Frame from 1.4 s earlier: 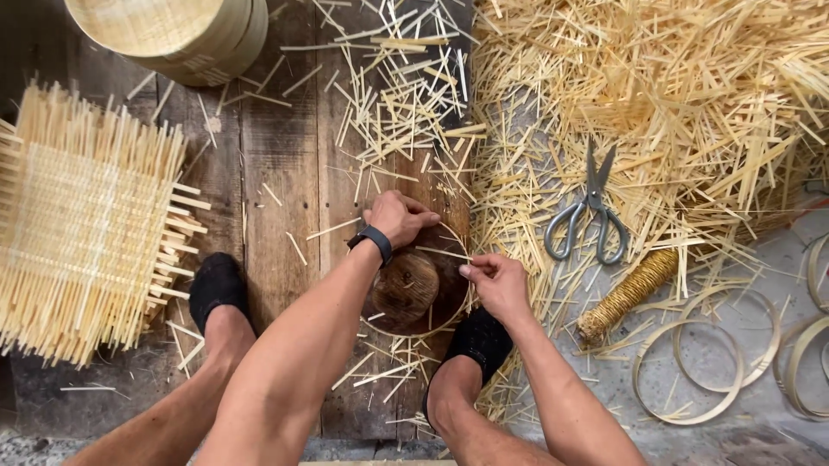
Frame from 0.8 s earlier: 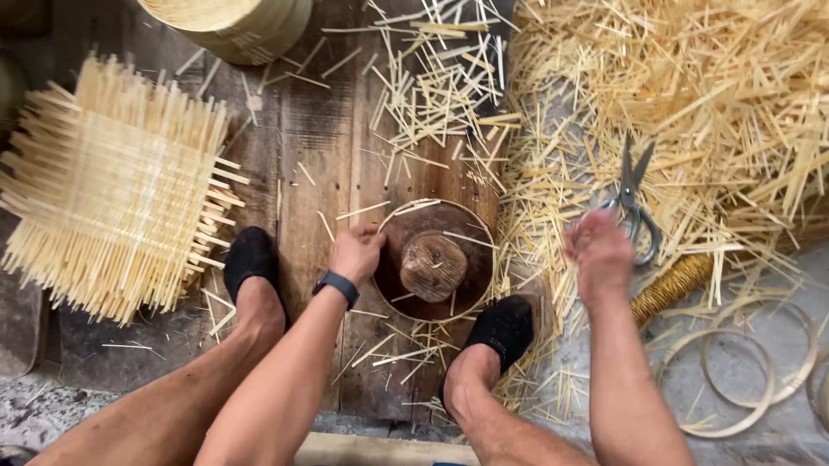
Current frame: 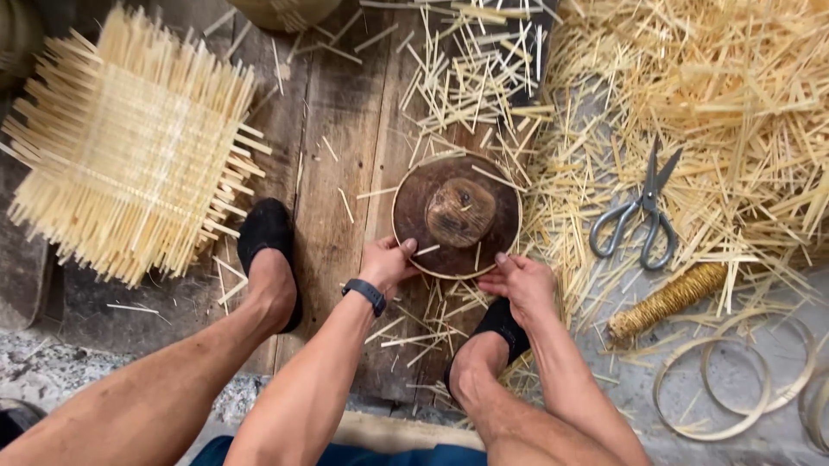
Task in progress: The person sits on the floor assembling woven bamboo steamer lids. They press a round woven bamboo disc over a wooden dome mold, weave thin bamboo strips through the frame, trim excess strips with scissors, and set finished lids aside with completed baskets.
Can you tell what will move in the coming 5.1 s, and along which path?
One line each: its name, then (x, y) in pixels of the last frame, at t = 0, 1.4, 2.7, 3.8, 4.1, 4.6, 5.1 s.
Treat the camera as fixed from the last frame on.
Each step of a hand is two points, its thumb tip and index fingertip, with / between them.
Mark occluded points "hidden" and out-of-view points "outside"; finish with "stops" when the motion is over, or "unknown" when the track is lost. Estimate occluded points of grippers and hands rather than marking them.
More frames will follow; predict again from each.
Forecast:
round wooden mold with knob: (457, 215) (586, 266) (493, 250) (455, 207) hidden hidden hidden
round woven bamboo lid: (457, 215) (420, 215) outside stops
woven bamboo mat: (133, 145) (133, 145) (133, 145) (35, 9) (411, 148) (444, 203) (436, 207)
left hand: (413, 242)/(417, 237) (473, 263)/(465, 231) (444, 222)/(449, 233) (78, 115)/(84, 111) (396, 270)/(407, 274) (371, 207)/(312, 177) (408, 246)/(411, 160)
right hand: (499, 254)/(493, 258) (624, 273)/(601, 249) (555, 251)/(520, 228) (529, 269)/(515, 271) (589, 254)/(536, 226) (514, 243)/(516, 226) (510, 247)/(514, 226)

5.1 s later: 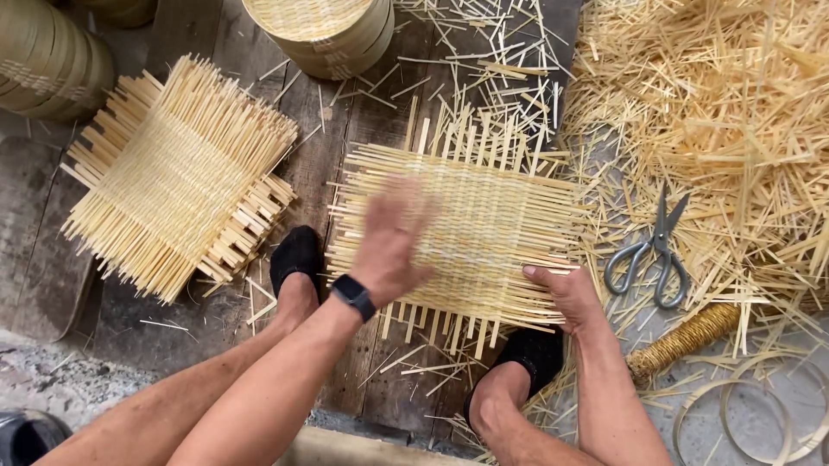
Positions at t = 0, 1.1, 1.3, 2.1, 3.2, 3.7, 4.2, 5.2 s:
woven bamboo mat: (456, 233) (460, 223) (460, 223) (460, 223) (460, 223) (460, 223) (460, 223) (477, 235)
thin bamboo hoop: (733, 434) outside outside (501, 207) (457, 222) (459, 230) (464, 248) (477, 246)
left hand: (430, 269)/(436, 189) (464, 299)/(496, 236) (552, 223)/(528, 194) (399, 164)/(418, 183) (396, 211)/(387, 205) (398, 218)/(396, 216) (412, 221)/(403, 221) (481, 174)/(488, 167)
right hand: (526, 273)/(530, 254) (759, 428)/(765, 426) (762, 371)/(755, 358) (629, 211)/(634, 181) (522, 225)/(528, 222) (526, 234)/(531, 232) (525, 248)/(541, 238) (431, 277)/(442, 237)

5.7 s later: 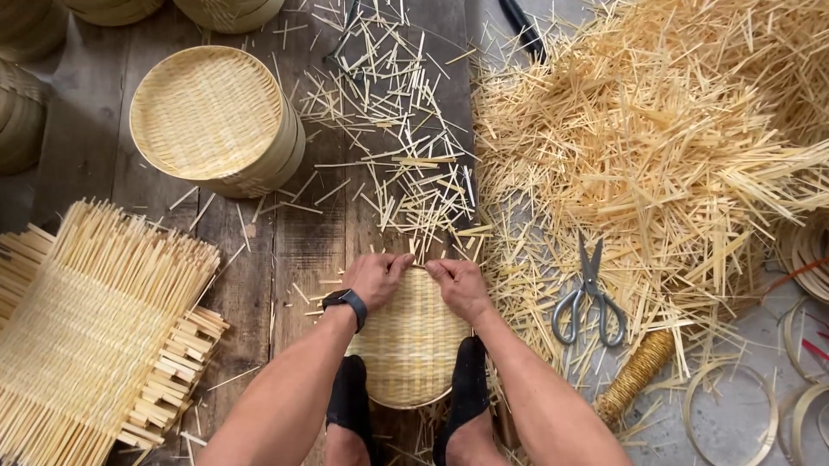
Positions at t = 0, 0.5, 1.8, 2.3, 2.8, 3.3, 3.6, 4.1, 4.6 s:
round wooden mold with knob: hidden hidden (391, 328) (400, 320) (411, 321) (414, 325) (420, 340) (417, 324) (407, 335)
gray metal scissors: (589, 291) (589, 291) (568, 303) (524, 342) (485, 311) (489, 304) (493, 322) (490, 309) (489, 311)
woven bamboo mat: (408, 334) (413, 326) (408, 334) (413, 330) (422, 329) (426, 334) (435, 351) (426, 333) (417, 342)
bunch of bamboo strip offcuts: hidden hidden hidden hidden hidden (468, 283) (466, 292) (480, 284) (477, 302)
left hand: (407, 256)/(405, 268) (427, 271)/(406, 247) (421, 349)/(392, 296) (433, 348)/(395, 288) (440, 352)/(418, 289) (430, 364)/(433, 296) (432, 381)/(455, 319) (443, 356)/(422, 290) (437, 365)/(426, 303)
right hand: (429, 267)/(426, 273) (457, 258)/(451, 256) (552, 340)/(571, 332) (509, 353)/(532, 338) (485, 330)/(512, 317) (504, 313)/(520, 312) (506, 334)/(508, 306) (497, 327)/(518, 306) (505, 329)/(517, 322)

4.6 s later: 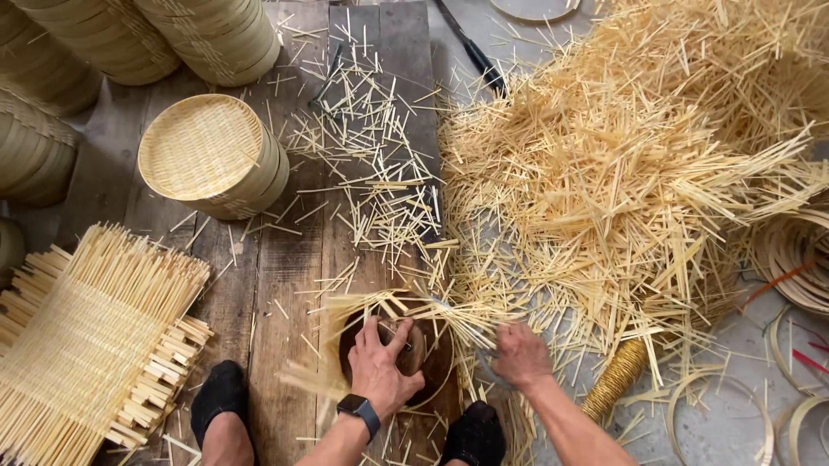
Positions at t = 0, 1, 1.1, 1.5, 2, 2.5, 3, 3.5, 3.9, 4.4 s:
round wooden mold with knob: (395, 352) (398, 348) (403, 354) (399, 352) (394, 358) (385, 354) (388, 361) (390, 356) (401, 365) (411, 370)
gray metal scissors: (474, 326) (469, 330) (465, 331) (464, 334) (479, 341) (474, 342) (448, 325) (531, 298) (554, 297) (554, 297)
woven bamboo mat: (392, 352) (398, 346) (402, 352) (398, 351) (393, 357) (383, 352) (386, 360) (388, 354) (401, 365) (411, 370)
bunch of bamboo strip offcuts: (466, 318) (472, 304) (470, 304) (459, 302) (456, 304) (463, 314) (473, 310) (543, 260) hidden hidden
left hand: (418, 378)/(407, 317) (428, 369)/(395, 309) (427, 380)/(404, 313) (415, 382)/(399, 310) (394, 393)/(419, 322) (416, 384)/(408, 329) (397, 397)/(421, 349) (419, 381)/(401, 329) (379, 292)/(369, 320) (408, 304)/(400, 303)
right hand: (494, 346)/(507, 339) (486, 341)/(501, 330) (478, 342)/(495, 319) (478, 343)/(495, 323) (499, 348)/(505, 333) (480, 344)/(493, 320) (472, 347)/(475, 314) (524, 302)/(540, 320) (464, 345)/(466, 336) (452, 345)/(461, 347)

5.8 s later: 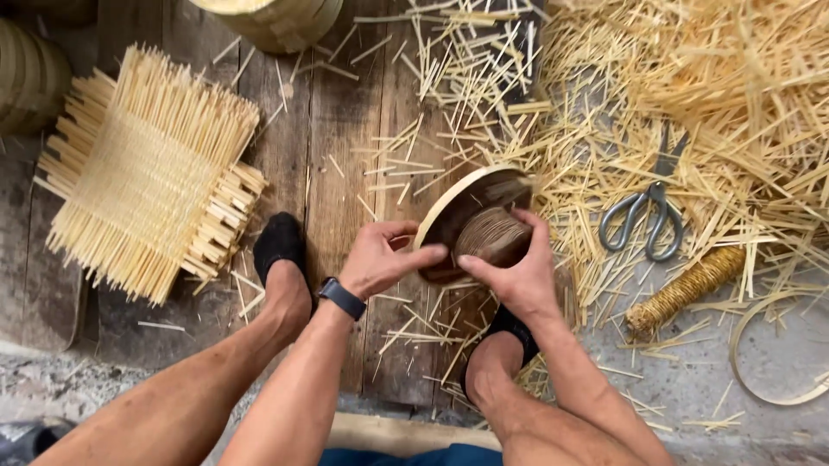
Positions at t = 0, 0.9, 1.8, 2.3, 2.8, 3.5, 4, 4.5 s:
round wooden mold with knob: (482, 230) (513, 255) (612, 267) (633, 274) (529, 234) (466, 207) (466, 207) hidden
woven bamboo mat: (460, 214) (448, 229) (417, 78) outside outside stops
woven bamboo mat: (149, 175) (149, 175) (149, 175) (149, 175) (149, 175) (147, 185) (4, 49) (440, 211)
left hand: (430, 249)/(425, 222) (407, 196)/(410, 228) (362, 141)/(379, 131) (251, 18)/(273, 6) (464, 184)/(474, 191) (225, 226)/(239, 202) (72, 133)/(75, 127) (440, 298)/(461, 286)
right hand: (459, 269)/(520, 203) (512, 292)/(542, 227) (630, 293)/(655, 249) (649, 286)/(673, 261) (580, 254)/(561, 233) (554, 251)/(543, 253) (555, 239)/(543, 239) (521, 230)/(519, 212)

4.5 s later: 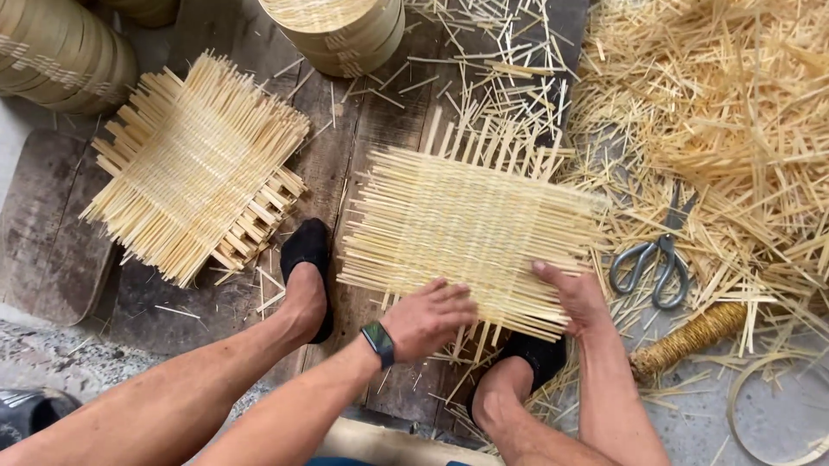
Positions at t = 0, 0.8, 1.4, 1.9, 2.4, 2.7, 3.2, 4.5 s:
woven bamboo mat: (469, 239) (479, 224) stops
thin bamboo hoop: (785, 408) (785, 408) outside (669, 303) outside (575, 440) (536, 272) (466, 237)
left hand: (452, 324)/(474, 315) (437, 300)/(478, 245) (443, 304)/(480, 248) (522, 170)/(540, 179) (531, 211)/(525, 302) (484, 200)/(479, 276) (432, 165)/(446, 190) (404, 214)/(406, 208)
right hand: (537, 268)/(535, 252) (532, 262)/(540, 255) outside outside (516, 322)/(534, 300) (488, 284)/(506, 276) (686, 234)/(639, 258) (540, 240)/(546, 236)

